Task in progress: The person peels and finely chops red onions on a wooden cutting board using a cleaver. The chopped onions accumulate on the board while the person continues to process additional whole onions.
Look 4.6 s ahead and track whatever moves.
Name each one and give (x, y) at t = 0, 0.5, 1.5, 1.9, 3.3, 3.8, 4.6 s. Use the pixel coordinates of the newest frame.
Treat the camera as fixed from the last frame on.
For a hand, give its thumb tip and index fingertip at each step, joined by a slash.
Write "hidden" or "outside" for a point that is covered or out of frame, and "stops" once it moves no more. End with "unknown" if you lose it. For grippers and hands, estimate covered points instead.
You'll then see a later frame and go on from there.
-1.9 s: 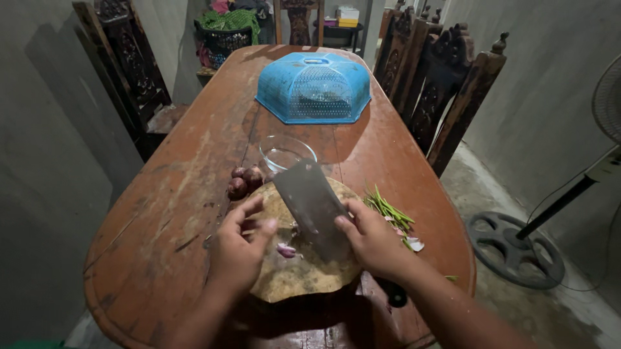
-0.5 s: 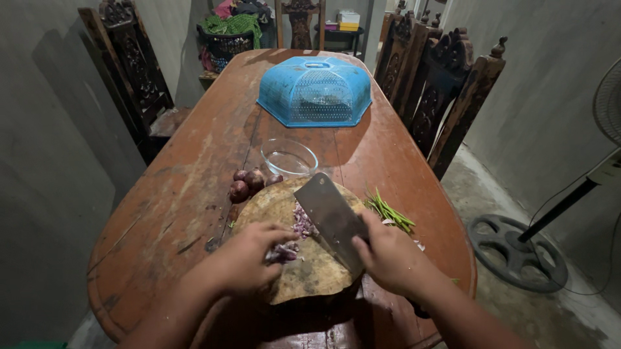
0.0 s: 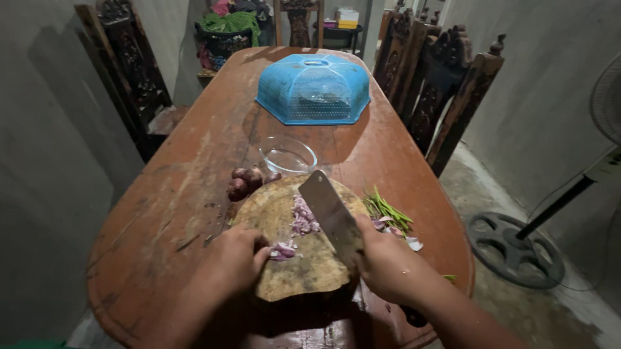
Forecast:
steel cleaver with black handle: (333, 219) (327, 219) (328, 223) (324, 228) (315, 237) (310, 244) (309, 233)
left hand: (269, 250)/(264, 244) (280, 241)/(285, 231) (280, 262)/(290, 240) (284, 266)/(290, 239) (289, 253)/(282, 246) (286, 253)/(280, 250) (280, 258)/(275, 246)
right hand: (357, 255)/(359, 218) (354, 260)/(357, 224) (350, 256)/(352, 226) (352, 261)/(351, 237) (340, 259)/(338, 237) (336, 270)/(334, 251) (333, 255)/(330, 240)

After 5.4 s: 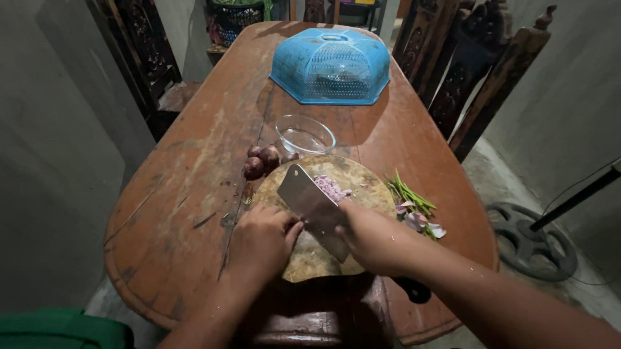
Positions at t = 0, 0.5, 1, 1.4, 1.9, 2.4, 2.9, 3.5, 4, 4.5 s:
steel cleaver with black handle: (316, 210) (346, 211) (324, 221) (322, 208) (325, 224) (314, 206) (314, 221) (309, 192) (318, 228) (336, 180)
left hand: (302, 225)/(294, 221) (297, 231)/(295, 219) (294, 226)/(291, 222) (294, 228)/(290, 221) (291, 228)/(288, 225) (293, 227)/(288, 222) (289, 229)/(284, 225) (292, 225)/(287, 216) (256, 190)/(257, 179) (272, 204)/(263, 198)
right hand: (336, 229)/(341, 220) (373, 235)/(367, 213) (353, 252)/(364, 240) (347, 230)/(346, 217) (359, 244)/(353, 230) (334, 224)/(336, 217) (349, 251)/(337, 231) (341, 210)/(335, 202) (363, 242)/(350, 228) (361, 186)/(364, 180)

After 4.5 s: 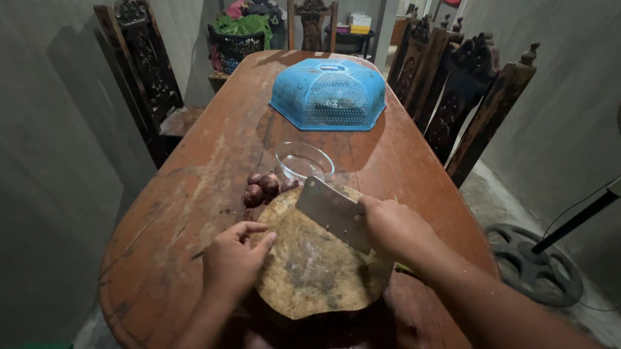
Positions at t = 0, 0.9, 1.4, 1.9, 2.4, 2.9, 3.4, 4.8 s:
steel cleaver with black handle: (336, 213) (324, 217) (319, 218) (318, 216) (318, 219) (319, 221) (318, 224) (310, 233)
whole red onion: (253, 195) (253, 195) (257, 192) (271, 215) (286, 238) (288, 256) (287, 252) (294, 258)
left hand: (272, 238)/(263, 232) (244, 201)/(243, 194) (260, 206)/(249, 188) (271, 234)/(268, 207) (293, 253)/(280, 224) (289, 272)/(286, 241) (295, 263)/(283, 239) (302, 262)/(294, 241)
right hand: (361, 219)/(363, 213) (353, 229)/(356, 223) (363, 237)/(360, 231) (363, 235)/(359, 230) (360, 237)/(356, 234) (362, 241)/(357, 236) (351, 245)/(353, 242) (329, 262)/(342, 259)

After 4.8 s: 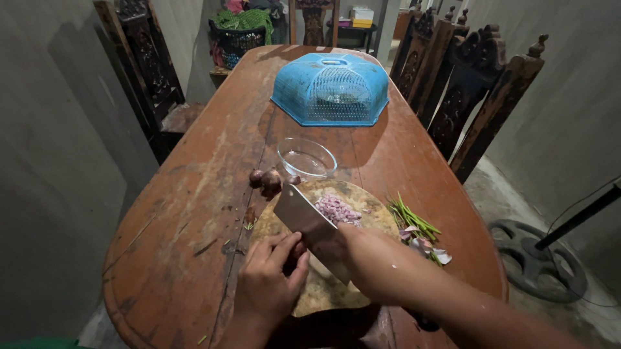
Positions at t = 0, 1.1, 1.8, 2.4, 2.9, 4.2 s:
steel cleaver with black handle: (312, 228) (283, 200) (318, 179) (324, 249) (333, 259) (333, 259)
whole red onion: (296, 252) (297, 253) (297, 252) (301, 247) (300, 243) (292, 228)
left hand: (305, 256)/(296, 235) (303, 256)/(299, 232) (307, 267)/(294, 234) (301, 257)/(297, 229) (302, 249)/(300, 228) (276, 225)/(287, 216)
right hand: (331, 256)/(345, 253) (306, 221)/(308, 213) (335, 196)/(329, 181) (347, 251)/(339, 229) (319, 263)/(322, 245) (330, 255)/(330, 248)

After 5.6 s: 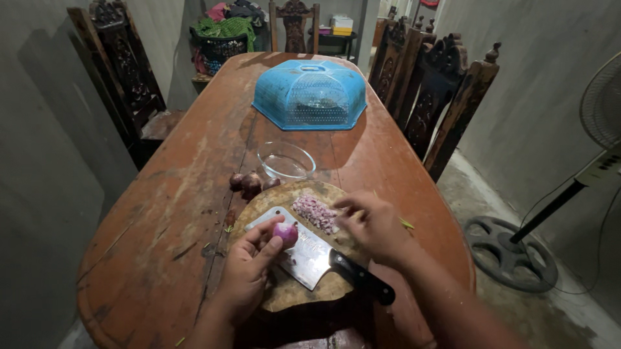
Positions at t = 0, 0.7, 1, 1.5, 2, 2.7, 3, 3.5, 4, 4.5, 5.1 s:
steel cleaver with black handle: (304, 254) (304, 254) (304, 254) (304, 254) (300, 251) (295, 245) (294, 237) (307, 243) (302, 241) (281, 215) (262, 204)
whole red onion: (284, 234) (290, 239) (277, 231) (273, 234) (279, 238) (257, 261) (274, 260) stops
left hand: (278, 238)/(284, 219) (281, 243)/(290, 224) (273, 239)/(273, 217) (265, 233)/(277, 216) (281, 241)/(276, 227) (264, 278)/(260, 240) (284, 271)/(272, 243) (283, 261)/(271, 241) (284, 261)/(272, 240) (284, 257)/(270, 236) (280, 262)/(270, 240)
right hand: (337, 222)/(335, 209) (310, 240)/(310, 236) (315, 259)/(314, 253) (389, 216)/(385, 210) (325, 264)/(334, 241) (327, 259)/(320, 244) (329, 257)/(323, 237) (336, 268)/(321, 240) (334, 268)/(321, 235) (309, 246)/(299, 220) (284, 226)/(278, 203)

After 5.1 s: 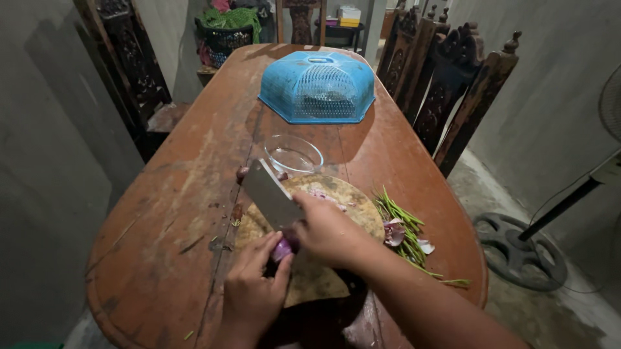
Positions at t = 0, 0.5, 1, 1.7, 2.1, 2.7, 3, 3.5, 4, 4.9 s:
steel cleaver with black handle: (274, 198) (313, 233) (319, 239) stops
whole red onion: (282, 249) (274, 241) (290, 247) (287, 238) (283, 226) (287, 229) (291, 231) (289, 234) stops
left hand: (287, 256)/(277, 233) (268, 239)/(268, 222) (291, 254)/(294, 228) (291, 242)/(290, 225) (280, 228)/(274, 214) (275, 234)/(284, 215) (282, 237)/(284, 217) (294, 250)/(287, 219) (298, 253)/(286, 223) (299, 253)/(286, 224)
right hand: (292, 220)/(285, 196) (333, 247)/(331, 229) (321, 255)/(311, 215) (310, 250)/(310, 241) (312, 264)/(307, 254) (387, 212)/(389, 206) (356, 214)/(356, 204) (306, 248)/(307, 236) (308, 246)/(310, 240) (310, 247)/(310, 241)

